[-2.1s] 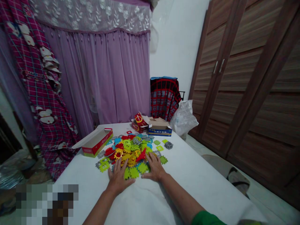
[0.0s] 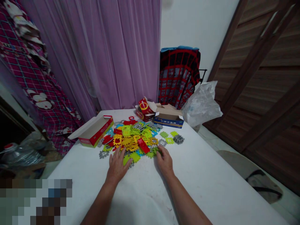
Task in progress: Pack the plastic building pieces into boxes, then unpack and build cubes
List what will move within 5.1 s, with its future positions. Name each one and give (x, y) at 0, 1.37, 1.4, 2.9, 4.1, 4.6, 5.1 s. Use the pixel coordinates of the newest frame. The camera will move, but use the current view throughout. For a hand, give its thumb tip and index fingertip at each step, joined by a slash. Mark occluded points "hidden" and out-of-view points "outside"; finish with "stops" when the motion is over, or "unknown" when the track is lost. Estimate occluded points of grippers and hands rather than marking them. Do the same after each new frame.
lime green square piece: hidden (135, 157) (135, 157) (137, 159) (171, 152) stops
left hand: (129, 158)/(125, 149) (129, 159)/(125, 149) (128, 158)/(125, 149) (123, 155)/(123, 150) stops
right hand: (158, 152)/(157, 147) (145, 153)/(147, 147) (144, 153)/(146, 147) (142, 156)/(142, 151) (176, 149)/(176, 147) (172, 157)/(170, 150) (178, 148)/(180, 144)

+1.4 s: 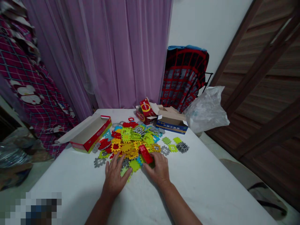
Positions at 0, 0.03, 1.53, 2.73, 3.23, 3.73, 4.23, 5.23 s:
lime green square piece: (135, 165) (135, 165) (137, 168) (174, 160) stops
left hand: (127, 167)/(124, 155) (127, 167)/(124, 155) (122, 163)/(122, 157) stops
right hand: (146, 162)/(149, 155) (145, 162)/(148, 155) (143, 164)/(142, 159) (180, 158)/(179, 156) (175, 166)/(173, 159) (182, 157)/(183, 153) (182, 151)/(190, 142) (183, 152)/(191, 145)

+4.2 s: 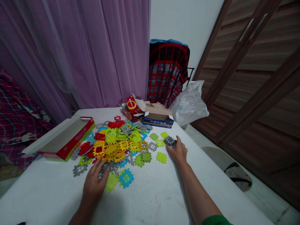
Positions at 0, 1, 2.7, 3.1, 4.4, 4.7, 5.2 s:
lime green square piece: (161, 157) (161, 157) (165, 135) hidden (163, 134) stops
right hand: (169, 145)/(176, 136) (170, 147)/(177, 139) (164, 135)/(168, 131) unknown

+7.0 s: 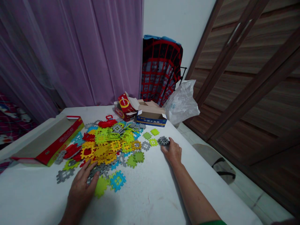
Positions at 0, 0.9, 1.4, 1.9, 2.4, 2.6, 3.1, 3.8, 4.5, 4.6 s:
green square piece: (139, 157) (139, 157) (139, 156) (149, 155) (148, 136) stops
right hand: (163, 146)/(169, 139) (154, 152)/(153, 148) (144, 158)/(141, 156) (152, 160)/(153, 156) (150, 141)/(152, 136) (149, 136)/(152, 132) (149, 138)/(151, 133) (149, 139)/(150, 134) (137, 151)/(136, 144) (137, 150)/(136, 145)

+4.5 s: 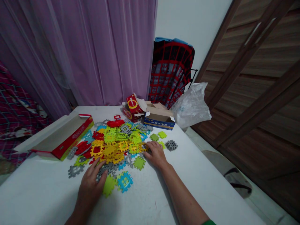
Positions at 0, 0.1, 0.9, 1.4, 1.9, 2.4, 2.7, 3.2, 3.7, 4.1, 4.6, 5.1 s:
yellow piece with round hole: (144, 148) (145, 148) (156, 159) (158, 158) (161, 157) stops
lime green piece with round hole: hidden hidden hidden hidden hidden hidden hidden (136, 148) (135, 148) (137, 149) (147, 163) (146, 164)
right hand: (144, 153)/(144, 145) (144, 152)/(143, 147) (163, 158)/(161, 156) (158, 163)/(161, 157) (161, 162)/(164, 157) (166, 163)/(164, 156) (164, 162)/(164, 156) (163, 160)/(164, 157) (137, 155)/(136, 151) (142, 153)/(140, 152) (153, 160)/(150, 160) (149, 171)/(150, 166)

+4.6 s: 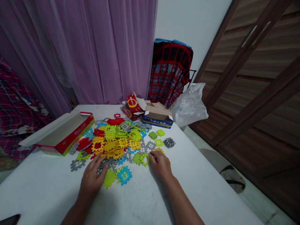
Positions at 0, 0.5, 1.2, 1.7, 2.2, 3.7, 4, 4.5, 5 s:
yellow piece with round hole: (160, 151) (160, 151) (160, 151) (160, 151) (160, 151) (160, 151) (160, 151) (157, 156) (161, 158)
lime green piece with round hole: (145, 159) (145, 160) (160, 143) (150, 149) (144, 161) hidden hidden hidden hidden
right hand: (151, 156)/(148, 156) (147, 166)/(148, 161) (159, 146)/(163, 143) (150, 155)/(151, 148) (150, 149)/(151, 144) (156, 142)/(160, 138) (157, 141)/(159, 140) (160, 157)/(156, 156) (169, 146)/(176, 136)

